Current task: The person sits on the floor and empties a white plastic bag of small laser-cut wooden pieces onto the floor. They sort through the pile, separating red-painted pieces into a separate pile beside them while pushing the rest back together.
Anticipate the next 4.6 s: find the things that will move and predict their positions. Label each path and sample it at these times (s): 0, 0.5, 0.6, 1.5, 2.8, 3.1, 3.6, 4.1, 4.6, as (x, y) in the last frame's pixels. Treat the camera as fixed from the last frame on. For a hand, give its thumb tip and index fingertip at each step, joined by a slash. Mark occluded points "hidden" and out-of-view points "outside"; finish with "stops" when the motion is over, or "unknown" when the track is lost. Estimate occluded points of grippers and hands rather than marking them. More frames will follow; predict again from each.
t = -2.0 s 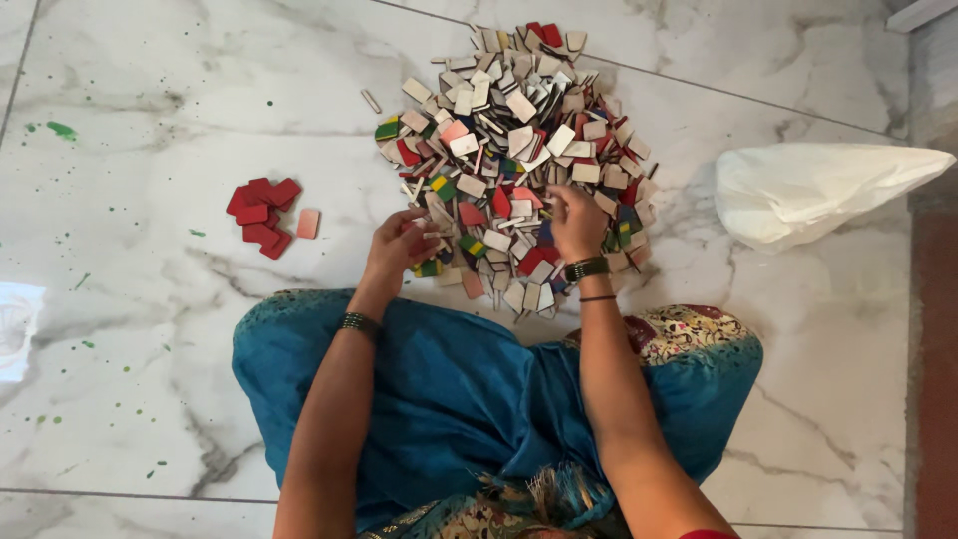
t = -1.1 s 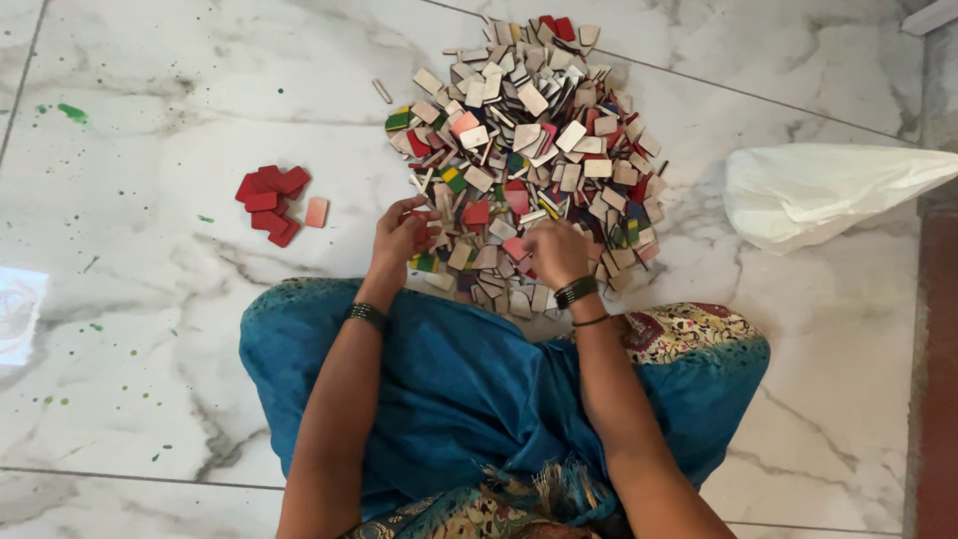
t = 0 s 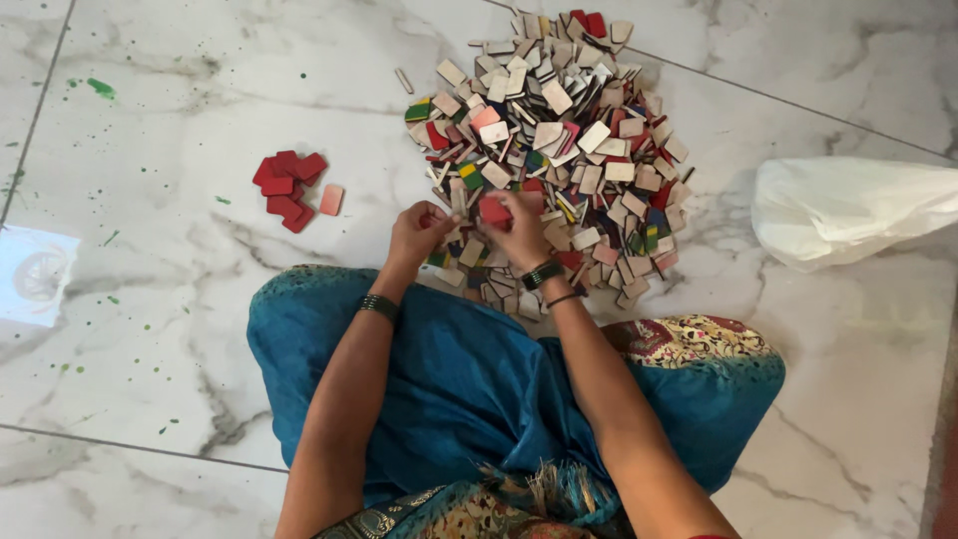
pointed red wooden piece: (494, 211) (486, 216) (486, 216) (509, 221) (503, 223) (525, 216) (504, 216) (503, 228) (514, 224)
red rectangular tile: (428, 220) hidden hidden hidden hidden hidden (467, 250) (458, 243) (450, 236)
left hand: (458, 216)/(447, 220) (475, 218)/(480, 214) (473, 219)/(479, 212) (468, 223)/(469, 208) (483, 236)/(492, 239) (484, 237)/(488, 232) (464, 229)/(489, 210) (485, 242)/(494, 214) (478, 230)/(472, 214)
right hand: (476, 228)/(485, 193) (482, 231)/(477, 193) (498, 223)/(486, 192) (516, 227)/(508, 219) (498, 237)/(516, 206) (526, 225)/(533, 205) (525, 229)/(512, 212) (515, 229)/(509, 217) (510, 231)/(514, 204)

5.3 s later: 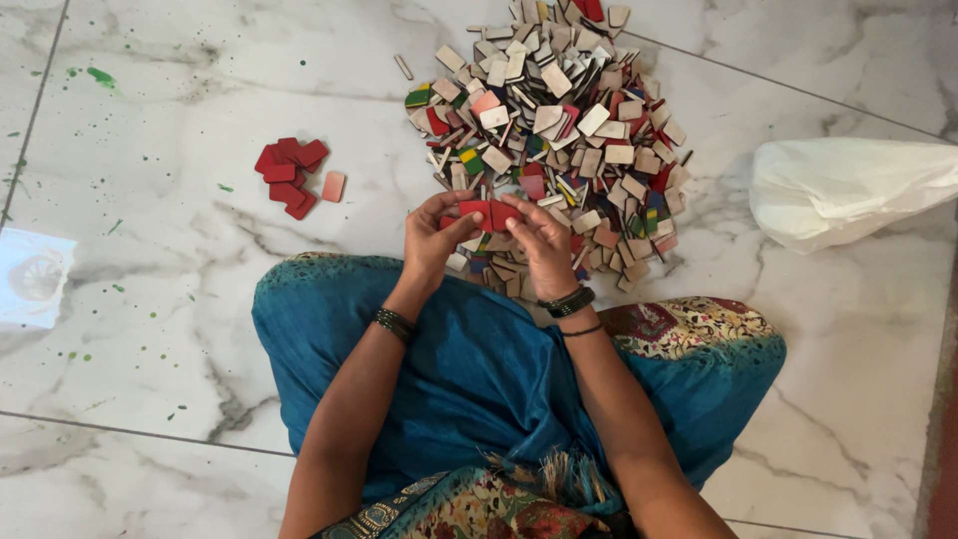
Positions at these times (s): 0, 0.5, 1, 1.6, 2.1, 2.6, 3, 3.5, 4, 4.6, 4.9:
pointed red wooden piece: (504, 216) (503, 219) (507, 216) (503, 209) (496, 216) (493, 217) (492, 221) (498, 212) (494, 213) (476, 213) (425, 175)
broken red wooden piece: (474, 213) (476, 213) (476, 214) (470, 208) (467, 209) (467, 207) (466, 211) (459, 204) (473, 214) (450, 195) (440, 185)
left hand: (476, 215)/(471, 195) (478, 215)/(472, 189) (479, 216)/(473, 191) (472, 213)/(464, 189) (469, 209)/(462, 186) (479, 216)/(458, 178) (479, 218)/(456, 179) (439, 195)/(453, 186) (466, 223)/(472, 194) (481, 225)/(471, 204) (438, 183)/(418, 172)
right hand: (511, 222)/(506, 197) (517, 225)/(512, 200) (511, 222)/(520, 191) (513, 231)/(509, 216) (511, 234)/(505, 221) (502, 230)/(501, 213) (498, 234)/(498, 206) (505, 230)/(500, 196) (498, 222)/(491, 197) (492, 234)/(485, 203) (490, 233)/(494, 201)

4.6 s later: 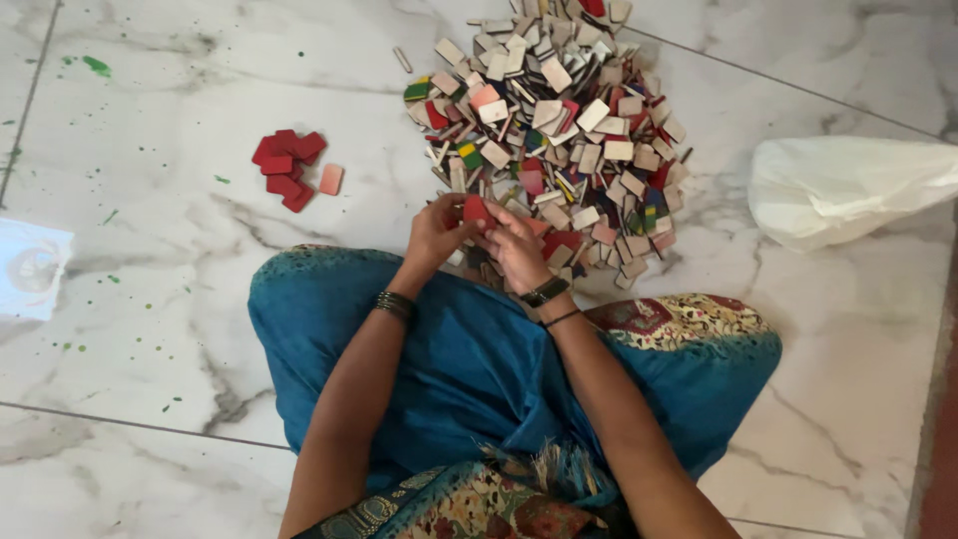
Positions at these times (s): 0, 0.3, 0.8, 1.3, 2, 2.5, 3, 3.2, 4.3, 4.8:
pointed red wooden piece: (474, 208) (422, 169) (347, 95) stops
broken red wooden piece: (448, 189) (437, 180) (370, 101) stops
red rectangular tile: hidden hidden (363, 164) (398, 177) (361, 177) (332, 178) stops
left hand: (479, 220)/(469, 199) (436, 177)/(417, 166) (305, 147)/(330, 128) (393, 168)/(389, 147) (334, 157)/(319, 152) (338, 172)/(333, 161) (454, 239)/(444, 185) (487, 263)/(480, 197) (432, 202)/(418, 172) (435, 210)/(425, 171)
right hand: (490, 230)/(483, 198) (488, 228)/(492, 197) (496, 222)/(491, 209) (503, 216)/(497, 204) (505, 219)/(497, 210) (503, 219)/(495, 210) (547, 185)/(550, 168) (533, 199)/(536, 164) (525, 221)/(523, 206) (487, 240)/(493, 225)

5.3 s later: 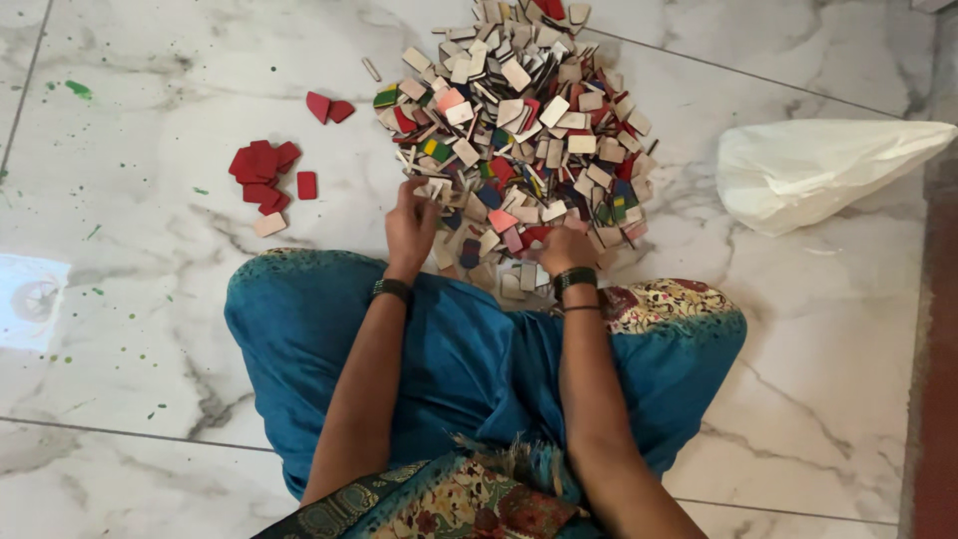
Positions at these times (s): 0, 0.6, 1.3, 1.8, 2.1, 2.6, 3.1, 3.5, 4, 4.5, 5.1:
tile with peach and red faces: (269, 225) (269, 225) (269, 225) (269, 225) (269, 225) (269, 225) (269, 225) (269, 225) (269, 225) (219, 202) (244, 234)
red wooden tile: hidden hidden hidden (477, 213) (459, 214) (459, 200) (496, 206) (417, 204) (286, 202) (283, 214) (279, 228)
pinkish red wooden tile: hidden hidden hidden (543, 197) (520, 200) (520, 204) (508, 213) (499, 219) stops
left hand: (430, 199)/(425, 182) (469, 224)/(458, 196) (467, 208)/(478, 197) (479, 224)/(482, 189) (468, 211)/(468, 194) (469, 209)/(460, 172) (467, 223)/(473, 201) (432, 264)/(430, 245) (451, 260)/(447, 244) (462, 254)/(463, 236) (460, 251)/(462, 234)
right hand: (521, 259)/(545, 253) (515, 243)/(539, 205) (532, 193)/(520, 194) (543, 197)/(539, 180) (525, 201)/(520, 186) (521, 203)/(525, 173) (508, 215)/(507, 195) (431, 207)/(426, 186) (318, 183)/(306, 184) (285, 240)/(286, 214) (263, 206)/(291, 126)

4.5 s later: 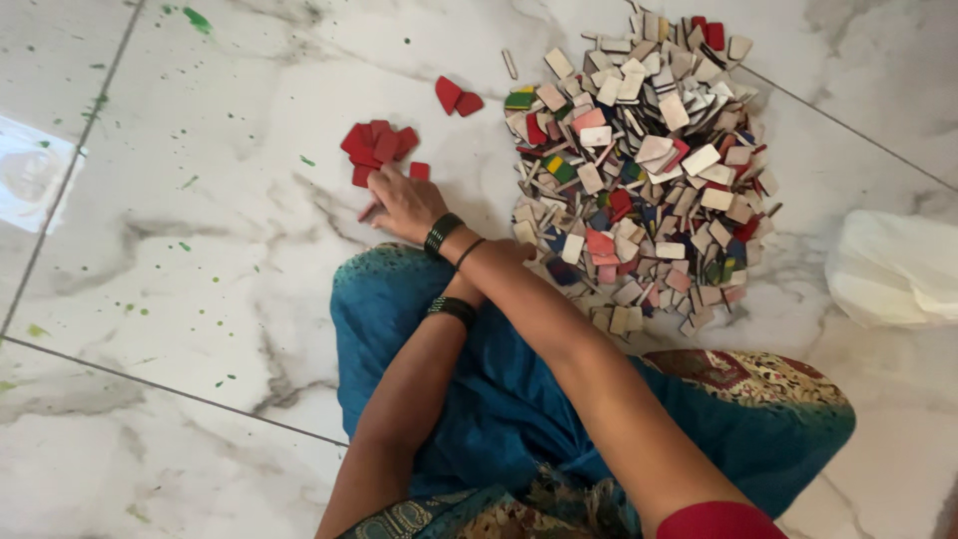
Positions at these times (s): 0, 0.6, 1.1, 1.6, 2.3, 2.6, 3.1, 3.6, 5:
pointed red wooden piece: (446, 93) (446, 93) (448, 91) (413, 65) stops
tile with peach and red faces: (368, 211) (349, 225) stops
green tile with yellow stripe: hidden hidden hidden hidden hidden hidden hidden (515, 192) (486, 189)
left hand: (529, 264)/(533, 245) (525, 257)/(529, 240) (529, 249)/(526, 245) (529, 257)/(527, 242) (508, 230)/(509, 221) (513, 253)/(531, 194) (508, 229)/(512, 217) (481, 207)/(500, 172) (485, 206)/(491, 193)
right hand: (365, 219)/(373, 192) (354, 182)/(397, 100) (453, 120)/(443, 110) (514, 133)/(510, 102) (669, 254)/(657, 242) (656, 269)/(649, 257) (616, 282)/(615, 265) (617, 282)/(617, 264) (610, 278)/(612, 260)

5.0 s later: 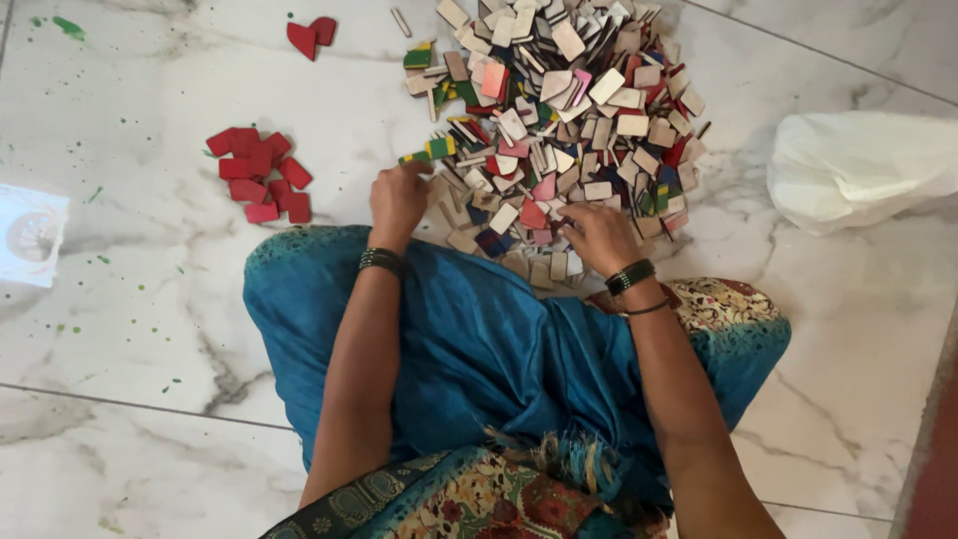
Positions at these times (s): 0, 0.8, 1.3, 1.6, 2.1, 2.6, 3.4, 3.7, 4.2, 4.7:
pinkish red wooden tile: (533, 216) (533, 216) (533, 216) (548, 175) (539, 176) stops
dark blue wooden tile: (493, 241) (493, 241) (493, 241) (493, 241) (498, 226) (515, 207) (453, 227) (452, 229) stops
left hand: (426, 178)/(430, 164) (465, 232)/(457, 201) (483, 280)/(479, 281) (492, 274)/(495, 275) (485, 267)/(481, 250) (484, 250)/(474, 197) (439, 185)/(457, 194) (438, 189)/(453, 195) (438, 190)/(442, 192) (452, 193)/(457, 195)
right hand: (561, 229)/(560, 211) (563, 214)/(553, 187) (502, 270)/(491, 239) (538, 213)/(532, 170) (489, 232)/(510, 205) (503, 202)/(516, 178) (494, 213)/(484, 203) (500, 192)/(495, 148) (491, 204)/(477, 183) (589, 169)/(582, 161)

